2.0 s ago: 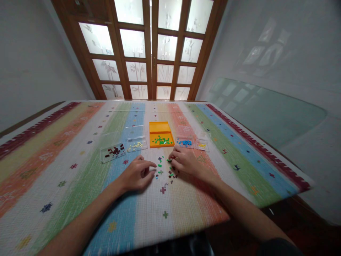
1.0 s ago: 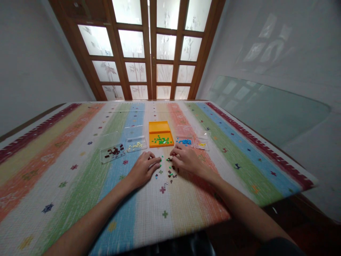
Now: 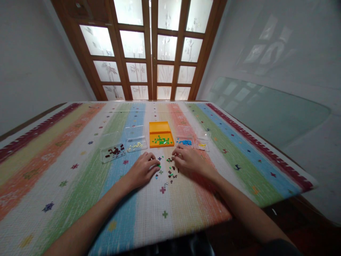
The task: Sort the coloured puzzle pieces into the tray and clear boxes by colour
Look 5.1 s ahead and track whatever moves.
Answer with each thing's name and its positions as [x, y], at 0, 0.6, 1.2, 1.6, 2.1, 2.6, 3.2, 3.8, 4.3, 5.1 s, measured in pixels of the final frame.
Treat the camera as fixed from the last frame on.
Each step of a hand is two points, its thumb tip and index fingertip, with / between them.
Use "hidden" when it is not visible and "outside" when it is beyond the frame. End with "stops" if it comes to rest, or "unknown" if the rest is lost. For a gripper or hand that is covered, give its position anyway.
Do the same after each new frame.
left hand: [159, 168]/[161, 167] [160, 169]/[160, 168] [166, 162]/[169, 159] [168, 161]/[169, 162] [169, 162]/[171, 163] [168, 160]/[169, 162] [169, 159]/[173, 155] [162, 159]/[164, 159] [167, 163]/[169, 164] [164, 164]/[167, 166]
right hand: [176, 156]/[172, 158] [173, 162]/[168, 161] [174, 162]/[173, 163] [172, 162]/[172, 163] [174, 160]/[174, 161] [175, 159]/[174, 159] [169, 156]/[169, 158] [171, 158]/[169, 159] [176, 162]/[170, 165] [171, 162]/[167, 163]

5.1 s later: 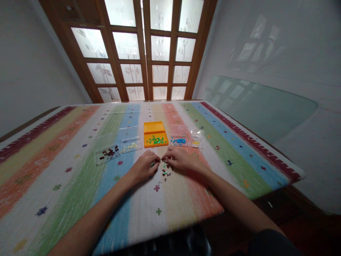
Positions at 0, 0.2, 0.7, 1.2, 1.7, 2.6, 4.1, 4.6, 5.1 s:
dark brown puzzle piece: [161, 161] [161, 161] [161, 162] hidden hidden [107, 144] hidden hidden hidden
left hand: [158, 164]/[161, 165] [158, 164]/[161, 165] [161, 164]/[162, 165] [161, 163]/[163, 167] [158, 162]/[161, 165] [106, 145]/[105, 147] [112, 147]/[111, 144] [152, 176]/[152, 178] [156, 170]/[158, 172]
right hand: [166, 160]/[162, 162] [166, 161]/[162, 163] [167, 156]/[165, 158] [169, 153]/[168, 156] [170, 153]/[168, 155] [169, 155]/[168, 158] [171, 156]/[169, 158] stops

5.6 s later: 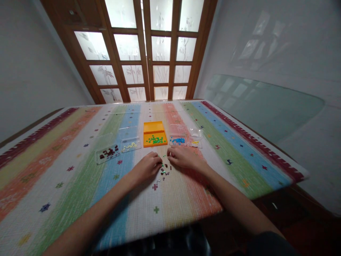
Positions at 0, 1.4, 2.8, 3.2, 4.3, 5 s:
dark brown puzzle piece: [161, 164] [124, 148] hidden hidden hidden hidden
left hand: [161, 164]/[162, 168] [125, 149]/[126, 151] unknown

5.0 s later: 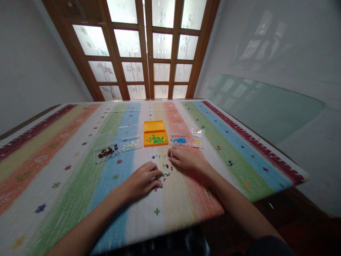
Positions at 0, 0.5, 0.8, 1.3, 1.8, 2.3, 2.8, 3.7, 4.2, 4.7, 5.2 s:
small bunch of dark brown puzzle pieces: [163, 174] [162, 175] [162, 175] [163, 175] [163, 175] [164, 175] [163, 173] [101, 148] hidden hidden hidden
left hand: [163, 183]/[161, 181] [163, 177]/[163, 182] [161, 177]/[161, 182] [158, 174]/[160, 179] [162, 178]/[165, 182] [164, 178]/[165, 183] [160, 174]/[162, 181] [101, 149]/[103, 150] [100, 146]/[105, 144] [139, 158]/[140, 158] [141, 160]/[140, 163]
right hand: [170, 158]/[170, 159] [171, 158]/[170, 159] [170, 158]/[170, 159] [170, 157]/[170, 159] [171, 158]/[170, 160] [171, 158]/[170, 159] [171, 158]/[170, 159] [170, 158]/[170, 159] [170, 158]/[170, 160] [167, 158]/[165, 159] [161, 157]/[161, 161]

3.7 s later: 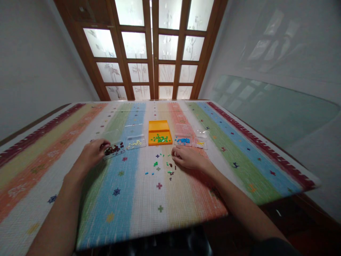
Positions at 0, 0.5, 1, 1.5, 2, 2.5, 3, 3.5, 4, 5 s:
small bunch of green puzzle pieces: [164, 155] [164, 155] [164, 155] [162, 154] [161, 154] [164, 145] [164, 153] [163, 154] [164, 152] [154, 136]
left hand: [108, 147]/[109, 148] [107, 144]/[111, 142] [143, 156]/[144, 157] [146, 158]/[145, 161] stops
right hand: [174, 157]/[174, 159] [174, 157]/[174, 159] [170, 157]/[169, 158] [165, 157]/[165, 160] [164, 154]/[161, 156] [165, 148]/[163, 148] [167, 154]/[164, 156] [164, 155]/[163, 156] [166, 151]/[164, 154] [156, 137]/[153, 139]

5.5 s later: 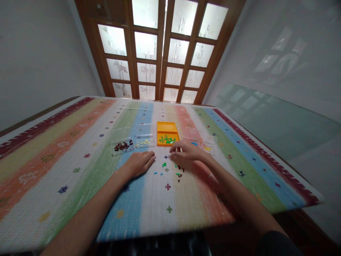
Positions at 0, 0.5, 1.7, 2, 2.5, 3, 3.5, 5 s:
small bunch of green puzzle pieces: [179, 175] [179, 175] [179, 175] [179, 175] [177, 175] [176, 173] [174, 168] [172, 154]
right hand: [172, 154]/[170, 155] [177, 165]/[175, 168] [176, 164]/[176, 168] [177, 169]/[175, 171] [181, 175]/[178, 179] [179, 175]/[176, 177] [176, 168]/[174, 172] [173, 157]/[173, 158]

